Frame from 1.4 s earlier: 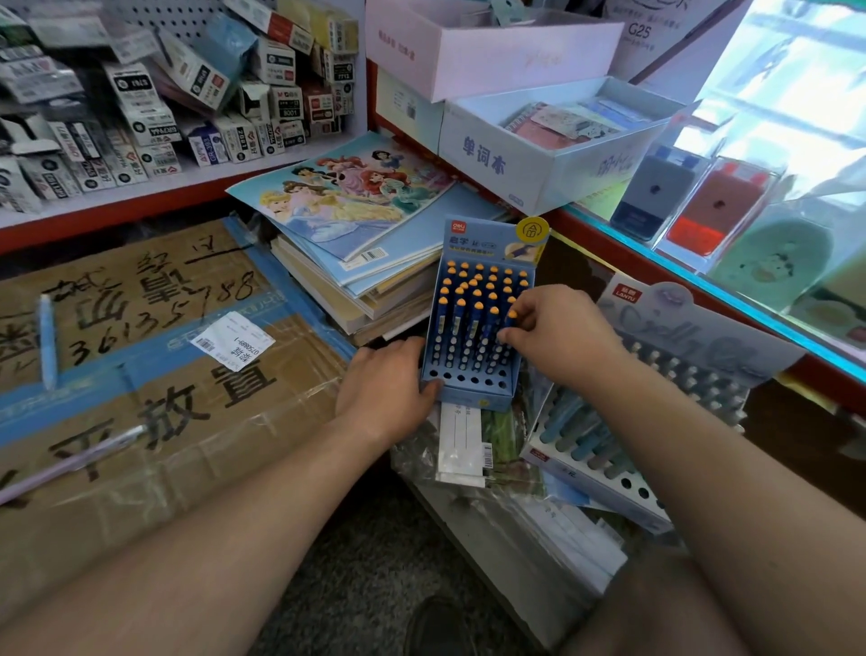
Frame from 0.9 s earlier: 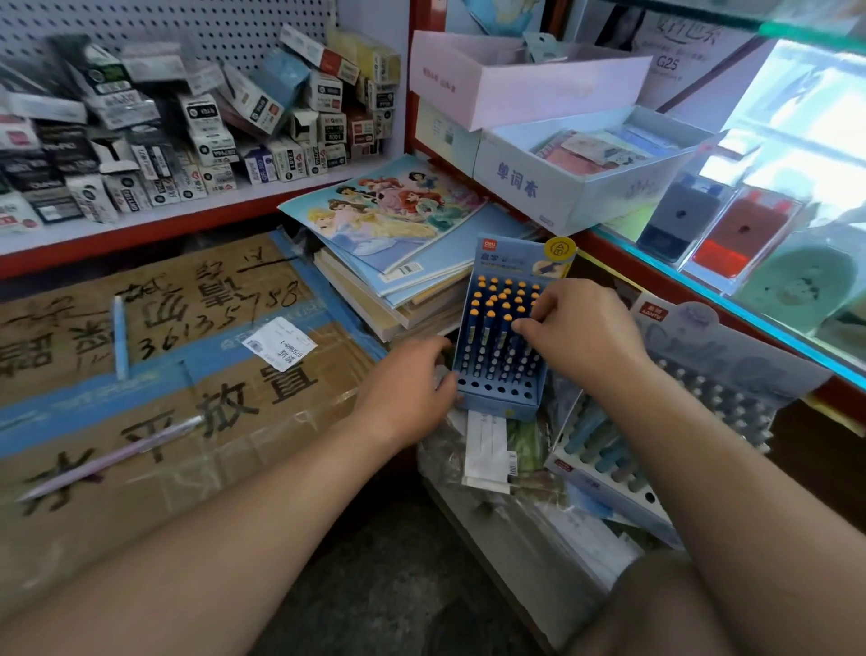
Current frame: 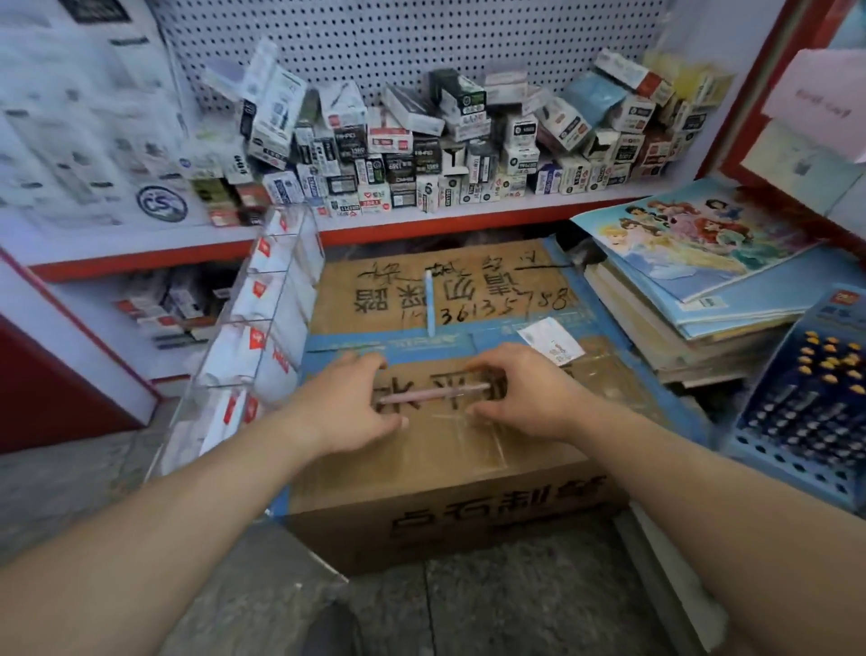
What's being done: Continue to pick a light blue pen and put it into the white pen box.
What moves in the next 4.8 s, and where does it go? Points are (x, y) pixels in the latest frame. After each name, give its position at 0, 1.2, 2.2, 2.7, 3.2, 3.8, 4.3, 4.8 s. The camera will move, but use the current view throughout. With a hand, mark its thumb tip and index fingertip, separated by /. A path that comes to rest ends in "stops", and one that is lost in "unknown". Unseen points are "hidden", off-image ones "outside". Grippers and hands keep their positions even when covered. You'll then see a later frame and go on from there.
pink pen: (433, 394) (383, 362) (766, 382) outside outside outside outside outside
light blue pen: (430, 303) (429, 299) outside outside outside outside hidden hidden
left hand: (412, 416)/(390, 358) (389, 372)/(390, 377) (786, 434)/(807, 429) outside outside outside outside outside
right hand: (464, 411)/(463, 366) (411, 318)/(438, 324) outside outside outside outside outside outside

